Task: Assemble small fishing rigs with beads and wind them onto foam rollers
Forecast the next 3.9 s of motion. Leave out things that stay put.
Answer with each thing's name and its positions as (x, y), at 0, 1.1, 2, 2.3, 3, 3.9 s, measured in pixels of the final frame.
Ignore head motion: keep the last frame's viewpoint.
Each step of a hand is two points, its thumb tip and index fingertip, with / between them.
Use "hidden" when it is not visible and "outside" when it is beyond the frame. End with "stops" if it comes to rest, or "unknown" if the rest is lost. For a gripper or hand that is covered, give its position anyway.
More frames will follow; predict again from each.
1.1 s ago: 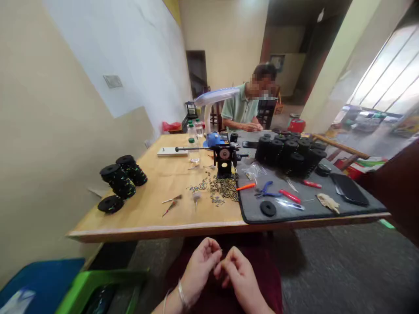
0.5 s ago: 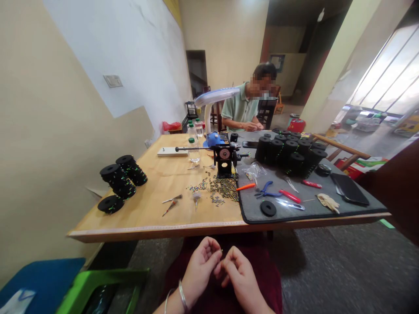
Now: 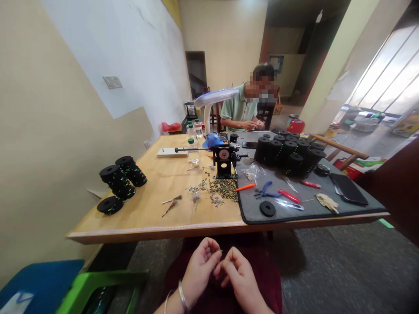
left hand: (224, 251)/(218, 252) (225, 255)/(222, 255) (194, 235)/(192, 241) (211, 240)/(210, 249) (213, 253)/(212, 261) (199, 229)/(199, 234)
right hand: (220, 257)/(226, 268) (225, 251)/(226, 261) (242, 244)/(238, 249) (250, 244)/(244, 240) (213, 262)/(215, 271) (243, 240)/(244, 248)

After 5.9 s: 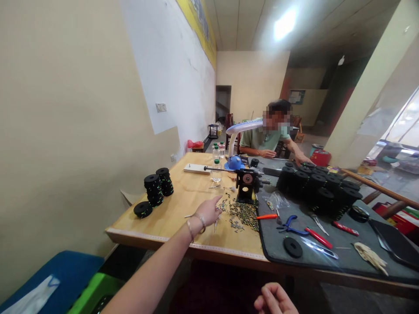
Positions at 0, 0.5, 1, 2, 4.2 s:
white-stemmed bundle of dark beads: (189, 216) (189, 216) (189, 216) (189, 216) (195, 224)
left hand: (221, 210)/(222, 197) (231, 207)/(232, 199) (259, 311)/(275, 294) (266, 303)/(272, 294) (216, 240)/(213, 238)

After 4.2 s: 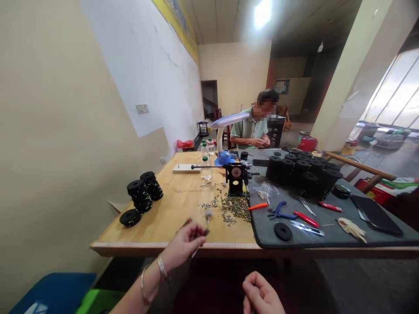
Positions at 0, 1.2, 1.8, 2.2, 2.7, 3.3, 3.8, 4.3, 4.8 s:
white-stemmed bundle of dark beads: (186, 224) (232, 295) (233, 291) (233, 294) (231, 293) (228, 285) (228, 287) (227, 289) (228, 291)
left hand: (207, 237)/(204, 235) (239, 292)/(230, 291) (240, 289)/(231, 289) (241, 285)/(235, 288) (239, 282)/(233, 285) (239, 283)/(234, 286) (243, 288)/(237, 291) (239, 295)/(237, 293) (237, 298)/(238, 295)

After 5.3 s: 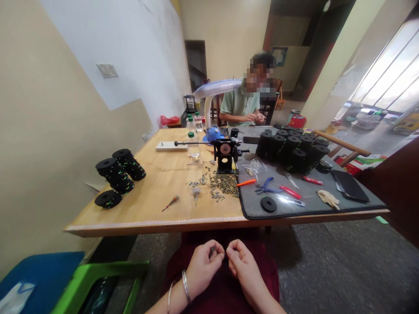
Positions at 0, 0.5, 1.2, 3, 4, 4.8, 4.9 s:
white-stemmed bundle of dark beads: (213, 256) (210, 257) (203, 260) (173, 202) (164, 200) stops
orange-stemmed bundle of dark beads: (171, 203) (171, 203) (171, 203) hidden (217, 249) stops
left hand: (223, 254)/(224, 257) (220, 246)/(220, 247) (224, 245)/(221, 251) (172, 202)/(176, 204) (224, 254)/(215, 255) (225, 254)/(218, 249) (224, 253)/(219, 249)
right hand: (227, 246)/(229, 252) (223, 258)/(229, 263) (224, 254)/(229, 263) unknown

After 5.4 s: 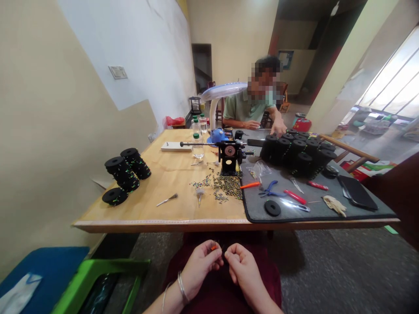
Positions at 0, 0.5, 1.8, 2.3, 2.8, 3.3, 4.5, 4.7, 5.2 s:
orange-stemmed bundle of dark beads: (215, 248) (213, 246) (216, 250) (219, 251) (221, 255) (216, 257) (213, 251) (215, 250) (220, 251)
left hand: (225, 249)/(220, 251) (223, 248)/(219, 250) (226, 252)/(222, 254) (228, 254)/(223, 256) (226, 260)/(224, 254) (225, 260)/(224, 263) (216, 260)/(221, 249) (223, 256)/(220, 250) (229, 255)/(222, 257)
right hand: (224, 249)/(228, 259) (223, 253)/(227, 264) (225, 250)/(227, 258) (228, 246)/(229, 253) (233, 244)/(234, 253) (226, 249)/(230, 257) (227, 252)/(228, 252) (228, 250)/(229, 257) (230, 246)/(233, 254)

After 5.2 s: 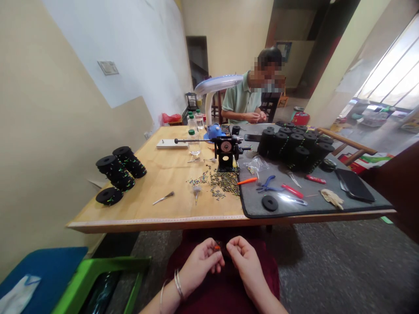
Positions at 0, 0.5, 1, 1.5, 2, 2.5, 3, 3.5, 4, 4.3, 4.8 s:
right hand: (227, 242)/(230, 250) (223, 246)/(225, 246) (223, 245)/(227, 252) (224, 244)/(228, 249) (240, 235)/(233, 248) (225, 245)/(229, 251) (226, 246)/(230, 252) (225, 247)/(229, 253) (223, 247)/(226, 252) (223, 247)/(227, 253) (224, 252)/(227, 257)

